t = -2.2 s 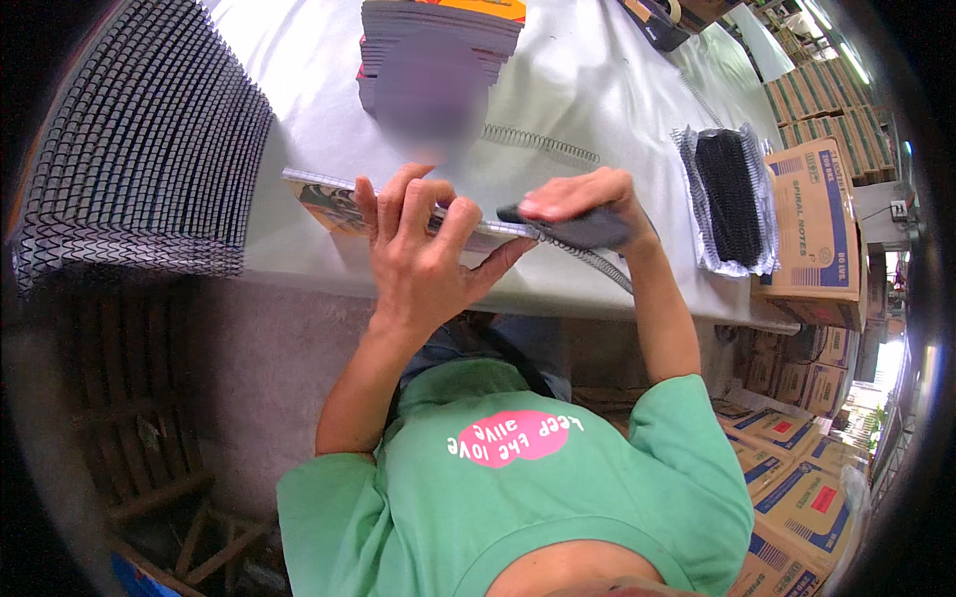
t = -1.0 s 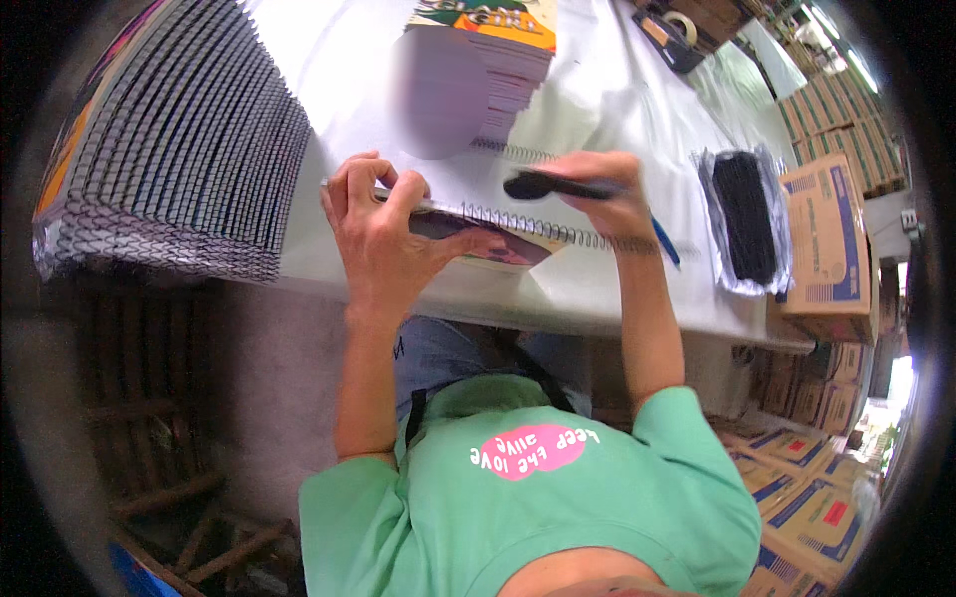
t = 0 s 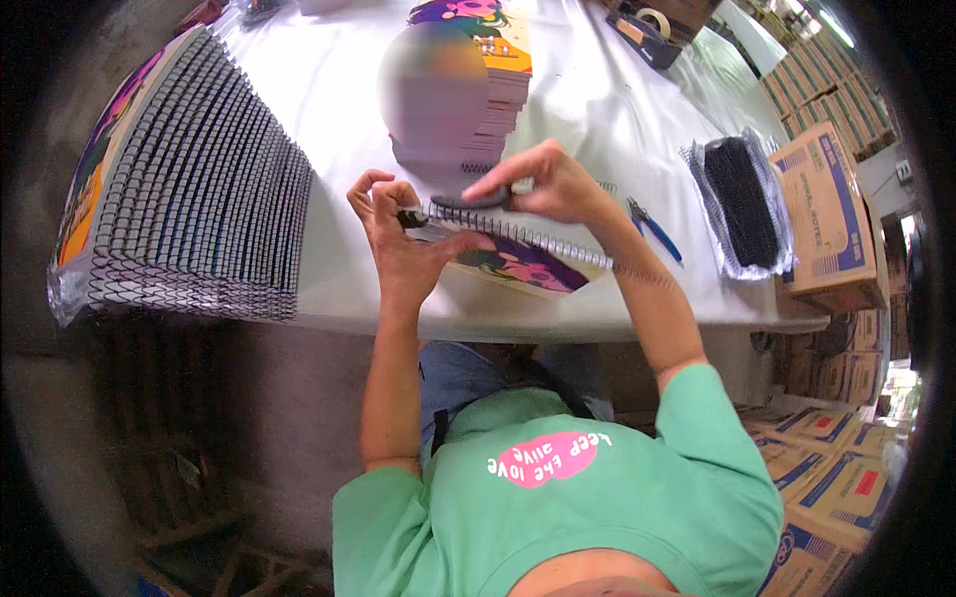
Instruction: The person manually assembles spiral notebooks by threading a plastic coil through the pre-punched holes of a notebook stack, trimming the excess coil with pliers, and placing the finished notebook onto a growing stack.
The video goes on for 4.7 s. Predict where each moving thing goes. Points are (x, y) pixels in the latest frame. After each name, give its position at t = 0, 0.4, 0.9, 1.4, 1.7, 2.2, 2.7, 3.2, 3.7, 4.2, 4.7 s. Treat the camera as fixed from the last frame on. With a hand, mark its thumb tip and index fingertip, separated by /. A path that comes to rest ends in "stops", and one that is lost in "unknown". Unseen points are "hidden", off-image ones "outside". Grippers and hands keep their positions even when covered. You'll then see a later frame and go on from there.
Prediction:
Glam Girl notebook: (508, 254) (503, 257) (503, 256) (499, 172) (500, 171) (508, 174) (470, 317) (36, 226) (101, 152) (108, 146) (111, 135)
black spiral coil: (538, 242) (539, 240) (530, 220) (513, 158) (517, 153) (523, 160) (210, 577) (112, 175) (118, 151) (127, 140) (86, 132)
black rubber pad: (475, 200) (461, 222) (658, 136) (679, 200) stops
blue-handled pliers: (650, 228) (650, 228) (650, 228) (642, 234) (573, 262) (526, 302) (600, 272) stops
left hand: (493, 241)/(413, 199) (486, 241)/(403, 194) (417, 203)/(403, 216) (467, 218)/(449, 191) (475, 221)/(460, 192) (472, 227)/(457, 199) (256, 244)/(187, 208) unknown
right hand: (507, 202)/(477, 185) (483, 197)/(447, 182) (652, 163)/(641, 143) (630, 252)/(656, 220) (544, 301)/(552, 234) (530, 311)/(518, 256) (624, 196)/(622, 144) unknown

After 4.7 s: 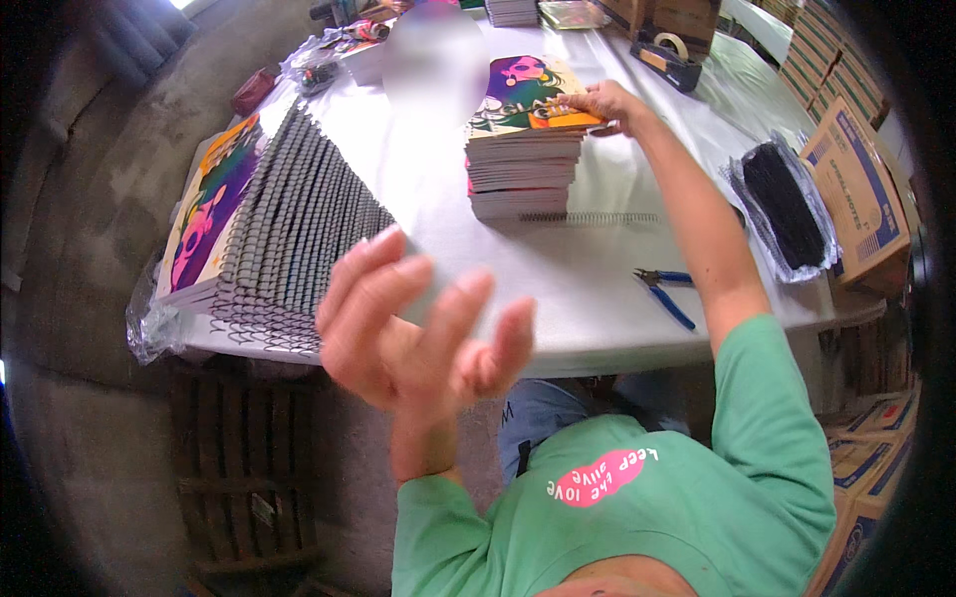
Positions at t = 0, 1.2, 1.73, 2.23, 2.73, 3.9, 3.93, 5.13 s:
Glam Girl notebook: (530, 97) (523, 297) (531, 301) (534, 300) (530, 298) (543, 295) (538, 295) (562, 287)
black spiral coil: (590, 218) (672, 246) (667, 265) (673, 268) (680, 311) (649, 299) (637, 296) (578, 262)
black rubber pad: (738, 218) (738, 218) (738, 218) (738, 218) (710, 204) (643, 247) (650, 268) (494, 262)
left hand: (511, 307)/(454, 288) (571, 292)/(568, 261) (597, 288)/(576, 278) (611, 290)/(578, 273) (605, 309)/(577, 295) (618, 307)/(562, 244) (617, 306)/(562, 242) (554, 282)/(465, 252)
right hand: (559, 102)/(577, 107) (646, 244)/(625, 223) (641, 271)/(635, 263) (645, 278)/(638, 253) (730, 224)/(717, 199) (622, 265)/(602, 259) (626, 273)/(608, 265) (547, 246)/(518, 235)

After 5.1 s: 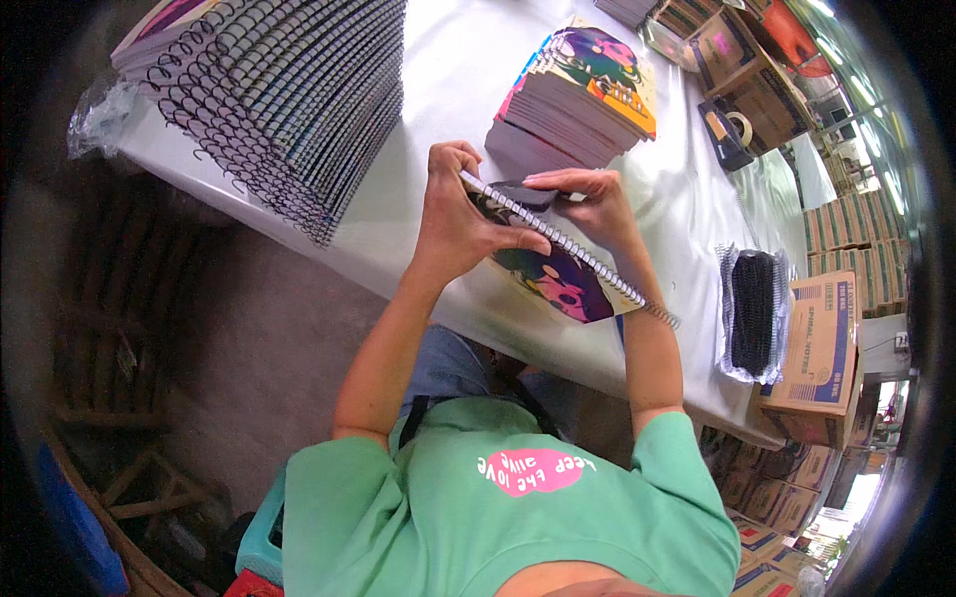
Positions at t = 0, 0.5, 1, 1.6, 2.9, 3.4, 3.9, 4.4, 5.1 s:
Glam Girl notebook: (550, 261) (550, 263) (558, 199) (577, 194) outside outside stops
Glam Girl notebook: (595, 75) (595, 75) (595, 75) (595, 75) (595, 75) (595, 75) (609, 76) (647, 111) (562, 258)
black spiral coil: (571, 246) (558, 249) (565, 189) (569, 189) outside outside outside hidden hidden
black rubber pad: (523, 196) (541, 193) (677, 260) stops
blue-handled pliers: (637, 326) (637, 326) (624, 315) (604, 305) hidden hidden (633, 311) stops
left hand: (546, 251)/(475, 170) (532, 224)/(469, 175) (526, 220)/(515, 192) (528, 244)/(546, 205) (121, 39)/(147, 25) unknown
right hand: (553, 213)/(533, 186) (573, 209)/(547, 179) (611, 324)/(633, 298) (548, 326)/(555, 266) outside outside (618, 90)/(626, 110) (652, 174)/(675, 156) (700, 248)/(710, 224)

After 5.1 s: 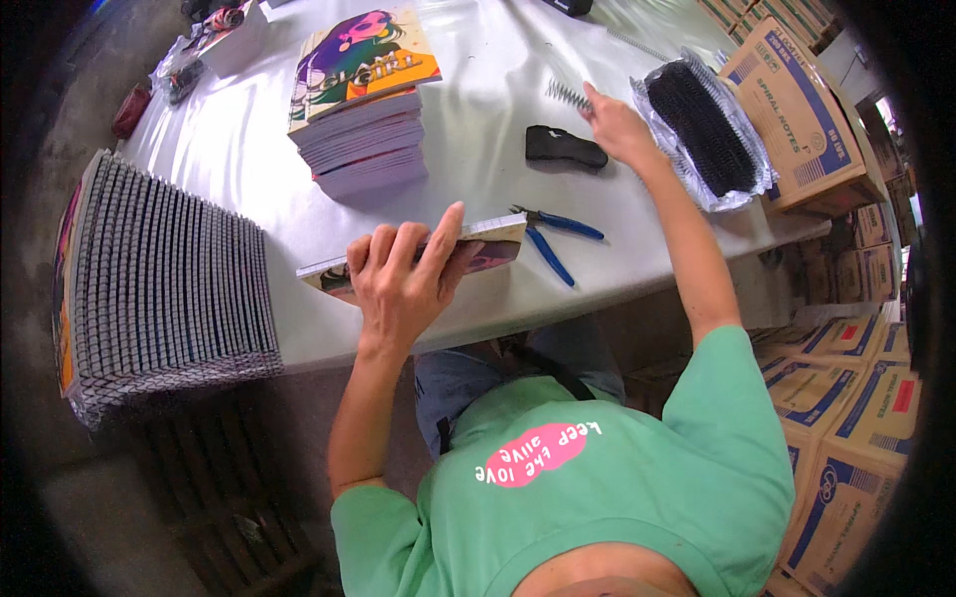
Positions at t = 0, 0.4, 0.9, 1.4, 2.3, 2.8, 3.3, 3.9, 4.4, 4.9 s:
Glam Girl notebook: (418, 261) (408, 266) (403, 268) (395, 272) (394, 272) (393, 269) (387, 279) (398, 270) (397, 281) (400, 272)
black spiral coil: (605, 119) (596, 133) (577, 161) (546, 206) (563, 223) (564, 214) (568, 256) (577, 242) (565, 245) (555, 272)
left hand: (463, 249)/(458, 205) (465, 248)/(448, 214) (469, 245)/(450, 210) (471, 251)/(457, 218) (480, 261)/(470, 247) (486, 245)/(476, 222) (470, 303)/(489, 285) (490, 253)/(455, 221) (486, 258)/(444, 240) (491, 277)/(436, 259)
right hand: (596, 109)/(588, 79) (561, 167)/(535, 129) (515, 264)/(510, 217) (512, 221)/(492, 207) (534, 240)/(509, 232) (527, 223)/(507, 215) (539, 265)/(513, 260) (527, 263)/(508, 241) (528, 249)/(511, 225) (585, 161)/(569, 144)

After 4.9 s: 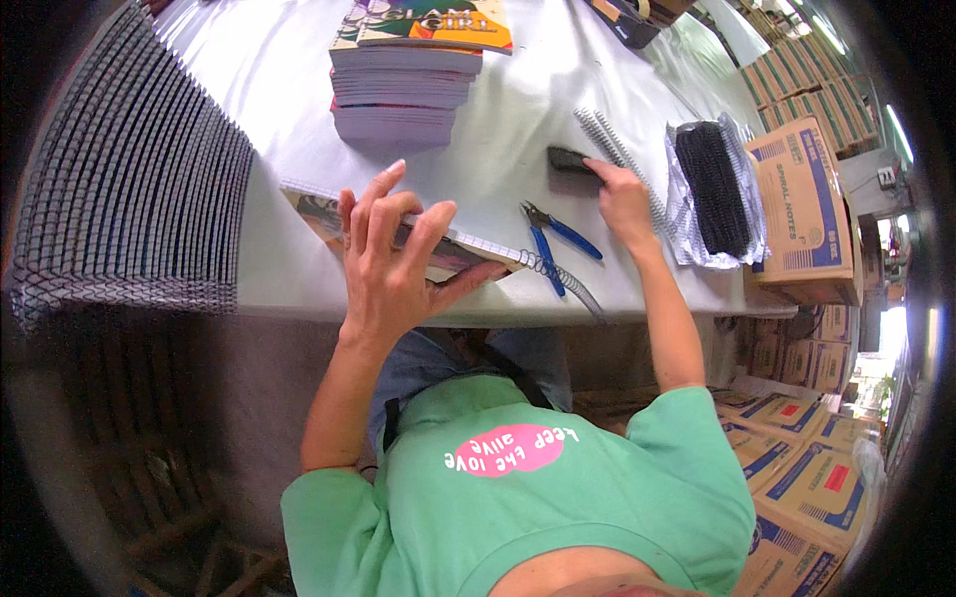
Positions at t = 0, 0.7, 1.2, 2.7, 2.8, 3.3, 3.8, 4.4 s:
Glam Girl notebook: (403, 234) (389, 236) (422, 245) (434, 236) (436, 235) (392, 151) (410, 153) (370, 180)
black spiral coil: (565, 278) (557, 268) (523, 238) (443, 216) (445, 214) (388, 142) (405, 152) (337, 143)
black rubber pad: (580, 164) (473, 216) (493, 165) (346, 180) (386, 171) (567, 170) stops
blue-handled pliers: (553, 239) (553, 239) (553, 239) (553, 239) (553, 239) (536, 247) (442, 266) (523, 236)
left hand: (495, 266)/(446, 231) (494, 263)/(435, 190) (434, 235)/(365, 212) (410, 230)/(310, 174) (389, 205)/(314, 169) (365, 203)/(337, 175) (387, 212)/(363, 186) (287, 220)/(236, 196)
right hand: (599, 179)/(589, 159) (510, 199)/(492, 195) (494, 178)/(469, 152) (414, 190)/(375, 175) (450, 170)/(413, 157) (540, 263)/(557, 228) (447, 291)/(429, 233) (514, 254)/(522, 214)

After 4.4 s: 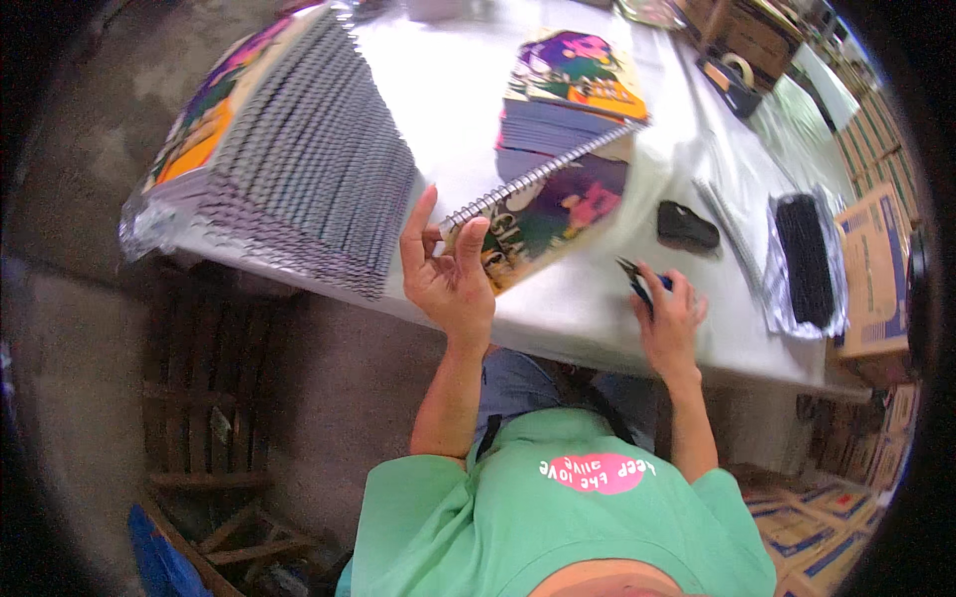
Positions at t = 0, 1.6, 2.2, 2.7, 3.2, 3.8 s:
Glam Girl notebook: (545, 209) (233, 100) (218, 90) stops
Glam Girl notebook: (575, 75) (575, 75) (575, 75) (629, 99) (550, 234) (549, 234)
black spiral coil: (538, 173) (280, 103) (258, 82) hidden hidden hidden
black spiral coil: (732, 239) (732, 239) (732, 239) (732, 239) (731, 226) (756, 189)
left hand: (478, 223)/(433, 195) (126, 172)/(155, 142) (149, 457)/(103, 397) (517, 113)/(469, 80) (572, 235)/(590, 209) (591, 240)/(605, 195)
right hand: (634, 301)/(645, 266) outside (569, 15)/(594, 5) (662, 137)/(674, 121) (728, 223)/(733, 197) (764, 199)/(755, 169)

